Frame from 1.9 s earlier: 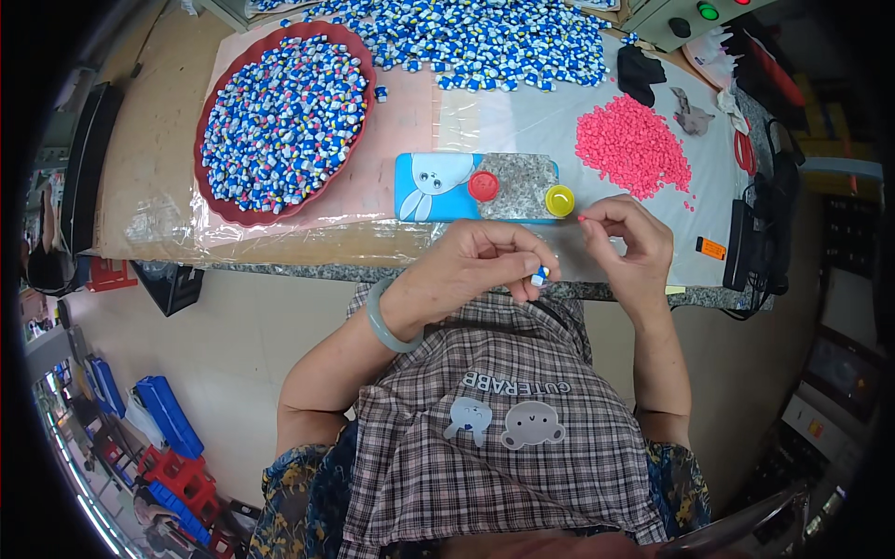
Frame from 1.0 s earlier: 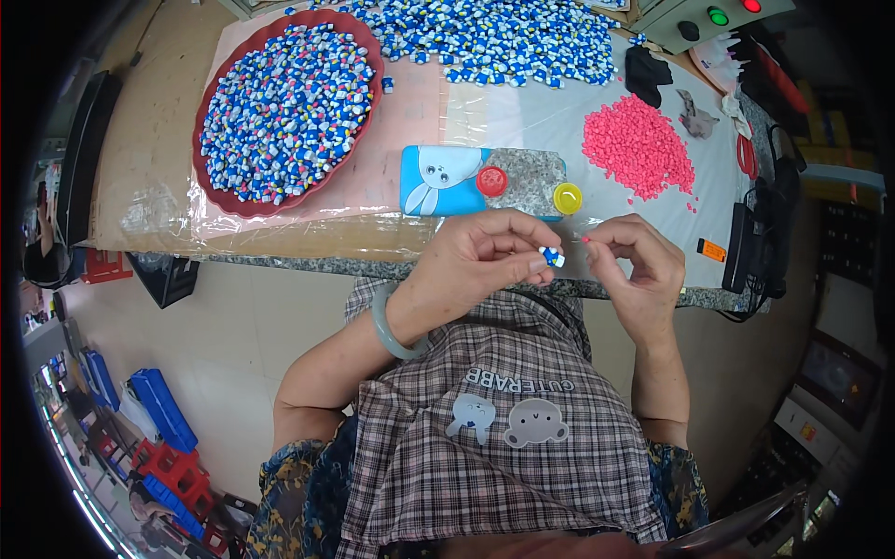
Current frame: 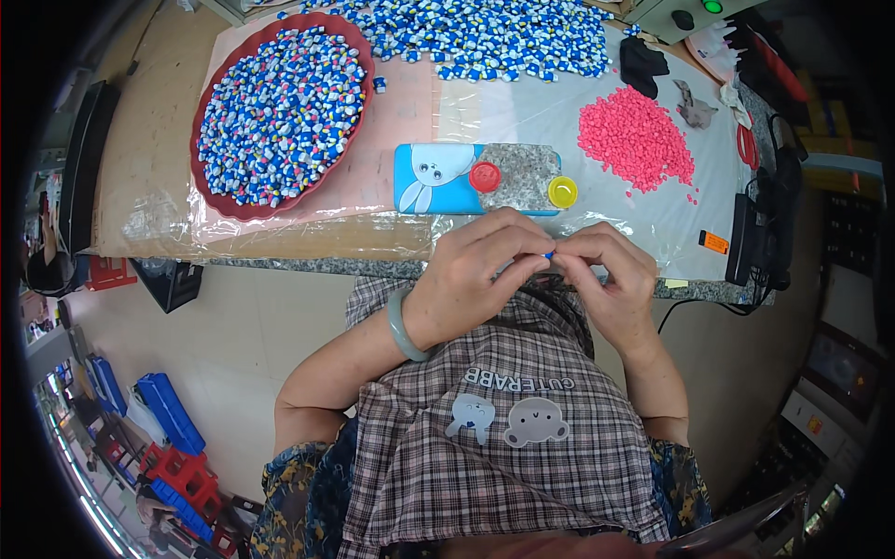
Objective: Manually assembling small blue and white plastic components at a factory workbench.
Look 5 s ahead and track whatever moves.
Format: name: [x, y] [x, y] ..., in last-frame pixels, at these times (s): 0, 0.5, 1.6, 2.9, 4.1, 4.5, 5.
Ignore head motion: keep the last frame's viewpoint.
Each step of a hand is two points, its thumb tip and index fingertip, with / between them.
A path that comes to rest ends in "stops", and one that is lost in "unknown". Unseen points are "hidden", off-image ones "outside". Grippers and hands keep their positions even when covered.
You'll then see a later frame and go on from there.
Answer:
tiny pink plastic piece: hidden hidden hidden [597, 226] [563, 263] [569, 261] [579, 205]
left hand: [539, 259]/[544, 245] [531, 245]/[548, 231] [295, 107]/[296, 81] [512, 111]/[520, 105] [561, 263]/[557, 263] [556, 261]/[562, 260] [538, 265]/[551, 248]
right hand: [559, 254]/[564, 246] [588, 241]/[592, 230] [634, 199]/[638, 195] [601, 228]/[601, 219] [570, 263]/[574, 253] [576, 255]/[585, 248] [585, 205]/[590, 198]

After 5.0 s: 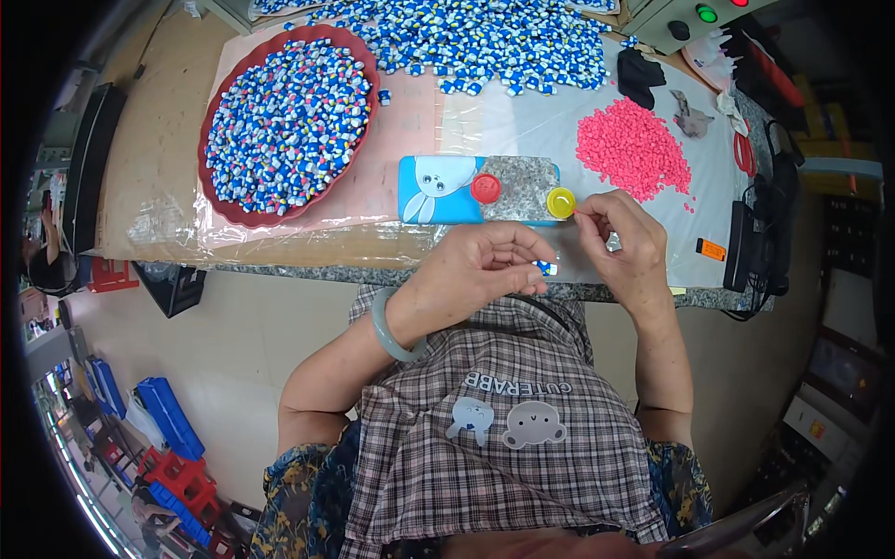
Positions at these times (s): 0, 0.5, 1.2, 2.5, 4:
tiny pink plastic piece: [578, 215] [569, 229] [555, 251] hidden hidden
left hand: [537, 273]/[550, 257] [537, 270]/[547, 251] [539, 258]/[542, 243] [392, 111]/[401, 92] [550, 268]/[550, 257]
right hand: [583, 215]/[588, 208] [588, 216]/[589, 210] [564, 257]/[567, 247] [613, 184]/[610, 175] [572, 261]/[587, 248]

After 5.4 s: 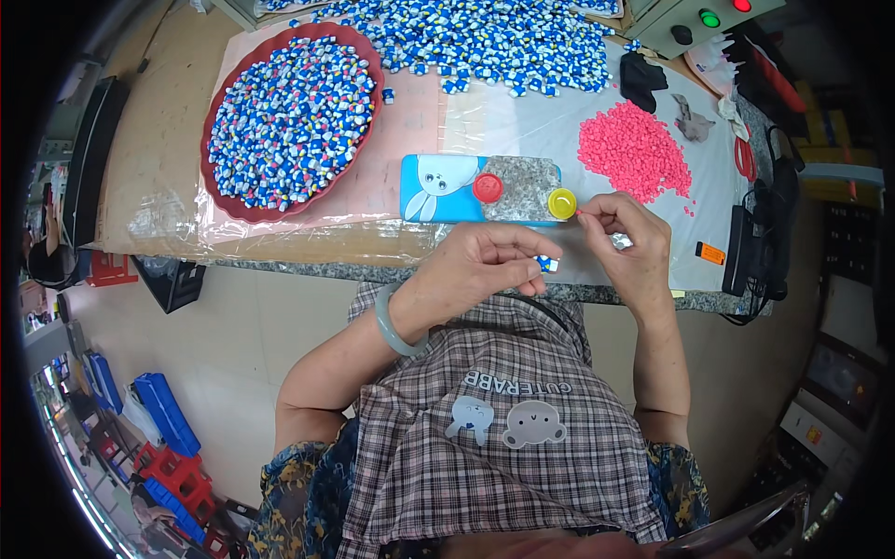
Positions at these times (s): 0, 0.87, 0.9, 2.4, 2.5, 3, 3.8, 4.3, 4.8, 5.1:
blue and white plastic component: [547, 263] [550, 252] [551, 251] [309, 117] hidden hidden hidden hidden hidden hidden
tiny pink plastic piece: [580, 215] [573, 245] [572, 248] hidden hidden hidden hidden hidden hidden hidden
blue and white plastic component: hidden hidden hidden hidden hidden [460, 84] [545, 209] [540, 244] [541, 252] [541, 257]
tiny pink plastic piece: hidden hidden hidden hidden hidden hidden [600, 240] [568, 250] [564, 268] [570, 244]
left hand: [539, 268]/[554, 257] [538, 261]/[543, 240] [538, 261]/[544, 239] [317, 138]/[312, 117] [299, 127]/[295, 103] [444, 89]/[453, 82] [536, 208]/[555, 194] [559, 257]/[558, 251] [556, 269]/[557, 270] [552, 285]/[551, 287]
right hand: [585, 215]/[590, 209] [582, 244]/[585, 238] [579, 248]/[581, 241] [634, 203]/[637, 196] [632, 198]/[635, 191] [632, 194]/[636, 191] [605, 237]/[598, 241] [572, 249]/[570, 246] [568, 271]/[569, 261] [563, 285]/[566, 278]

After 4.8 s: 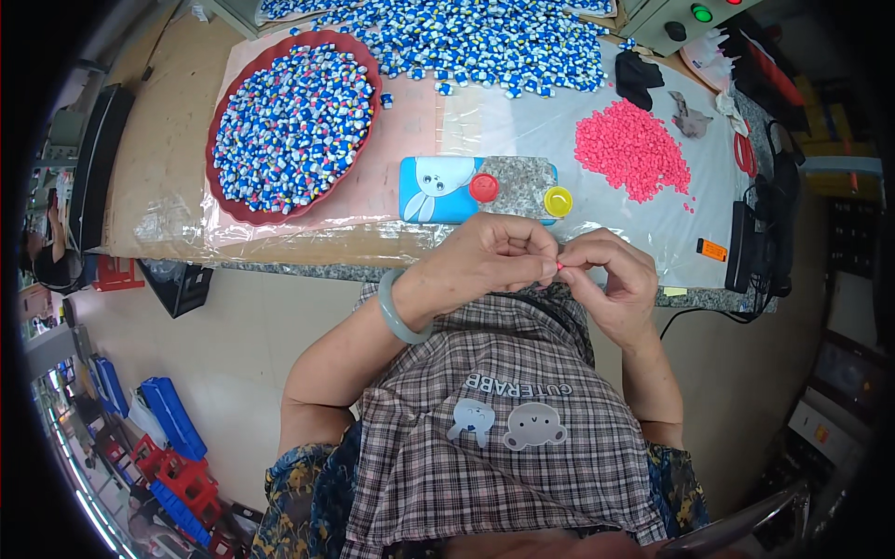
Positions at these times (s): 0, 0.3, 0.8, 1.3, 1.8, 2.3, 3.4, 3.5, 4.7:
blue and white plastic component: [538, 250] [539, 255] [539, 263] [539, 267] [544, 251] [546, 245] [411, 157] [370, 137] hidden
tiny pink plastic piece: [561, 266] [567, 242] [576, 209] [580, 217] [584, 224] [558, 247] hidden hidden hidden
left hand: [552, 267]/[554, 268] [549, 283]/[549, 285] [533, 260]/[552, 254] [532, 265]/[551, 256] [534, 255]/[548, 239] [537, 256]/[546, 231] [404, 164]/[407, 148] [374, 153]/[375, 136] [520, 96]/[530, 90]
right hand: [565, 269]/[566, 258] [561, 283]/[563, 276] [581, 214]/[584, 205] [583, 214]/[585, 207] [589, 229]/[589, 217] [568, 252]/[567, 241] [601, 212]/[605, 204] [604, 205]/[608, 197] [603, 199]/[603, 190]

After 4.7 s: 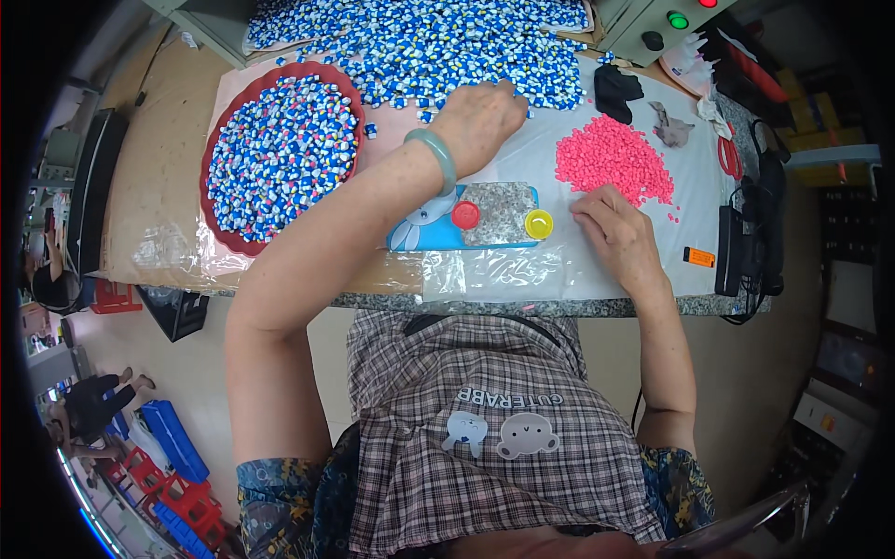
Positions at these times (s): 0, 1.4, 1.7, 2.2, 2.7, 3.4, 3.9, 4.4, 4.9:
blue and white plastic component: hidden hidden [533, 311] [535, 306] [534, 298] [530, 280] [535, 273] [534, 273] [532, 290]
tiny pink plastic piece: hidden [543, 296] [545, 295] [554, 276] [555, 233] [564, 237] [562, 264] [544, 274] hidden
left hand: [499, 118]/[509, 112] [535, 301]/[533, 297] [541, 294]/[538, 297] [538, 291]/[543, 292] [527, 294]/[544, 285] [521, 283]/[539, 265] [522, 279]/[536, 257] [525, 281]/[535, 259] [517, 290]/[530, 279]
right hand: [585, 215]/[585, 207] [547, 301]/[553, 289] [552, 299]/[552, 288] [559, 281]/[561, 270] [562, 236]/[564, 227] [571, 238]/[574, 234] [565, 266]/[566, 259] [552, 275]/[551, 269] [546, 282]/[555, 266]

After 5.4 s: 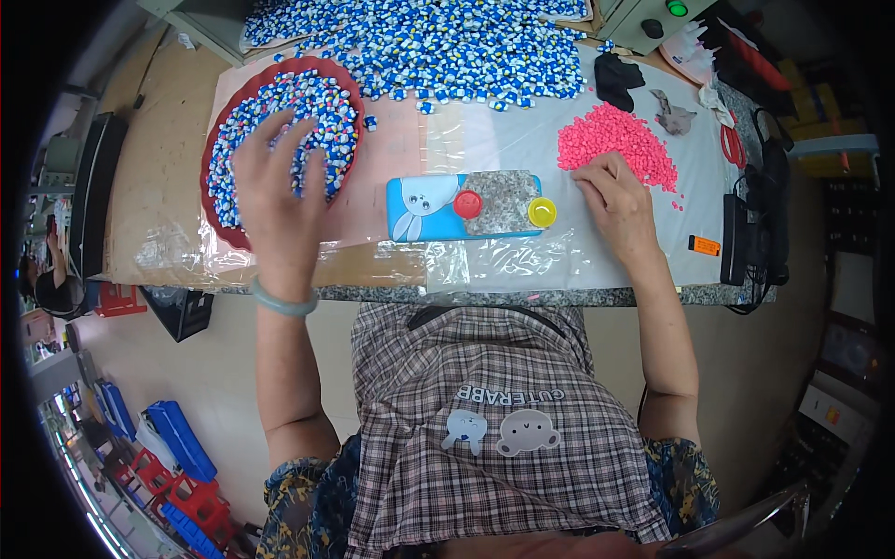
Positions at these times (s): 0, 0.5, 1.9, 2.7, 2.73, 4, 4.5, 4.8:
tiny pink plastic piece: hidden hidden [561, 279] [554, 273] [553, 275] [567, 247] [559, 221] hidden
left hand: [315, 151]/[312, 121] [495, 106]/[500, 104] [547, 283]/[562, 267] [549, 280]/[544, 276] [548, 280]/[544, 276] [534, 266]/[547, 264] [522, 273]/[542, 264] [522, 276]/[540, 268]
right hand: [587, 182]/[585, 174] [596, 197]/[596, 191] [566, 282]/[558, 232] [561, 278]/[562, 264] [561, 278]/[563, 267] [571, 250]/[572, 242] [572, 222]/[571, 214] [571, 221]/[568, 214]

